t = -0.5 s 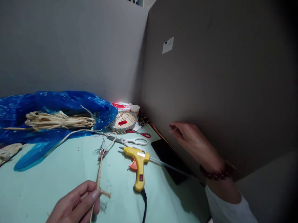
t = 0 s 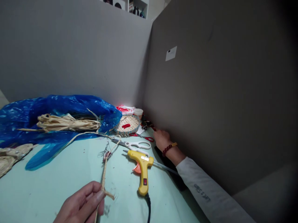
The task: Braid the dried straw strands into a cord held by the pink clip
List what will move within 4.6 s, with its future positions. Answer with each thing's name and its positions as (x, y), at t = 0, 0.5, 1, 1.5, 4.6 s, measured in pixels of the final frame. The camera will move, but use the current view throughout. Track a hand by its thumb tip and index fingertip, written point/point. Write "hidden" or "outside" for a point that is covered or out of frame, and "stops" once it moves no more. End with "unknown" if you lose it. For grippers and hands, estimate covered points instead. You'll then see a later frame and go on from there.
braided straw cord: hidden hidden (100, 179) (99, 180) (105, 183)
single dried straw strand: (154, 129) (129, 151) (131, 165) (134, 155) (157, 201)
right hand: (150, 138)/(152, 133) (133, 152)/(135, 157) (126, 157)/(121, 155) (138, 151)/(137, 156) (172, 205)/(161, 203)

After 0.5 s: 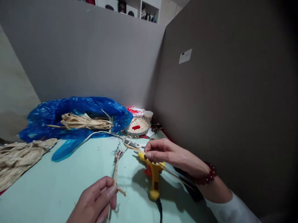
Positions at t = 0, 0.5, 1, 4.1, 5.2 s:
braided straw cord: hidden (115, 176) (114, 177) (119, 181) (119, 179)
single dried straw strand: (142, 152) (145, 166) (146, 156) (170, 207) (143, 203)
right hand: (147, 154)/(148, 159) (140, 158)/(135, 156) (151, 153)/(149, 158) (187, 213)/(175, 209) (154, 212)/outside

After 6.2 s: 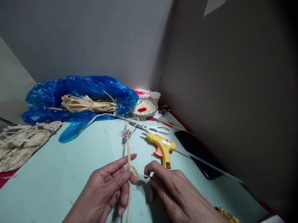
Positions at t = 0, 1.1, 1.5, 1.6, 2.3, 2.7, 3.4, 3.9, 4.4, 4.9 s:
single dried straw strand: (147, 177) (135, 167) (142, 163) (142, 160) (139, 165) hidden hidden hidden hidden hidden
left hand: (137, 167)/(135, 156) (137, 168)/(136, 156) (140, 169)/(137, 157) (138, 167)/(137, 158) (135, 166)/(135, 165) (129, 161)/(129, 167) (129, 163)/(131, 163) (129, 162)/(131, 163) (131, 163)/(133, 171) (132, 165)/(134, 165)
right hand: (161, 183)/(150, 183) (136, 165)/(136, 184) (133, 168)/(135, 182) (133, 167)/(136, 180) (138, 170)/(143, 181) (145, 168)/(152, 189) (139, 181)/(137, 178) (142, 174)/(138, 175) (138, 174)/(140, 180) (134, 168)/(139, 174)

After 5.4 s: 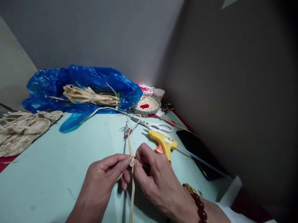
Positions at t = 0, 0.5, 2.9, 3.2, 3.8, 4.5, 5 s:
left hand: (133, 159)/(134, 162) (131, 159)/(131, 167) (136, 181)/(135, 178) (142, 165)/(143, 161) (142, 169)/(139, 173) (139, 166)/(133, 170) (139, 166)/(133, 173)
right hand: (135, 161)/(139, 168) (135, 173)/(132, 180) (136, 165)/(138, 169) (139, 163)/(139, 168) (144, 167)/(141, 174) (145, 168)/(144, 180) (144, 180)/(141, 188)

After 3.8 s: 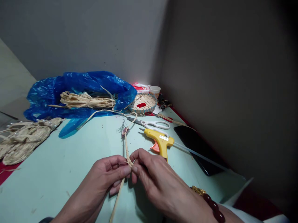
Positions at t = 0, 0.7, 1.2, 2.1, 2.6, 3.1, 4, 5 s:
braided straw cord: (128, 158) (127, 160) (128, 159) (122, 162) (125, 161) (124, 162) (125, 161) (127, 163)
left hand: (135, 168)/(133, 173) (131, 166)/(126, 170) (132, 166)/(127, 174) (128, 166)/(123, 174) (128, 170)/(121, 183) (126, 175)/(126, 185) (115, 175)/(115, 188) (133, 169)/(125, 177)
right hand: (136, 166)/(133, 174) (138, 167)/(138, 179) (134, 179)/(133, 188) (124, 165)/(123, 172) (131, 169)/(130, 178) (129, 169)/(124, 178) (128, 171)/(128, 169) (138, 180)/(131, 173)

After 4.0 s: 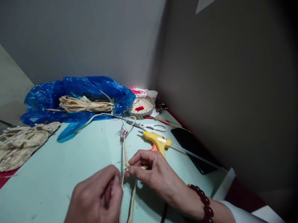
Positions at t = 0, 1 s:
left hand: (117, 176)/(118, 189) (134, 170)/(126, 178)
right hand: (130, 172)/(130, 170) (139, 180)/(132, 174)

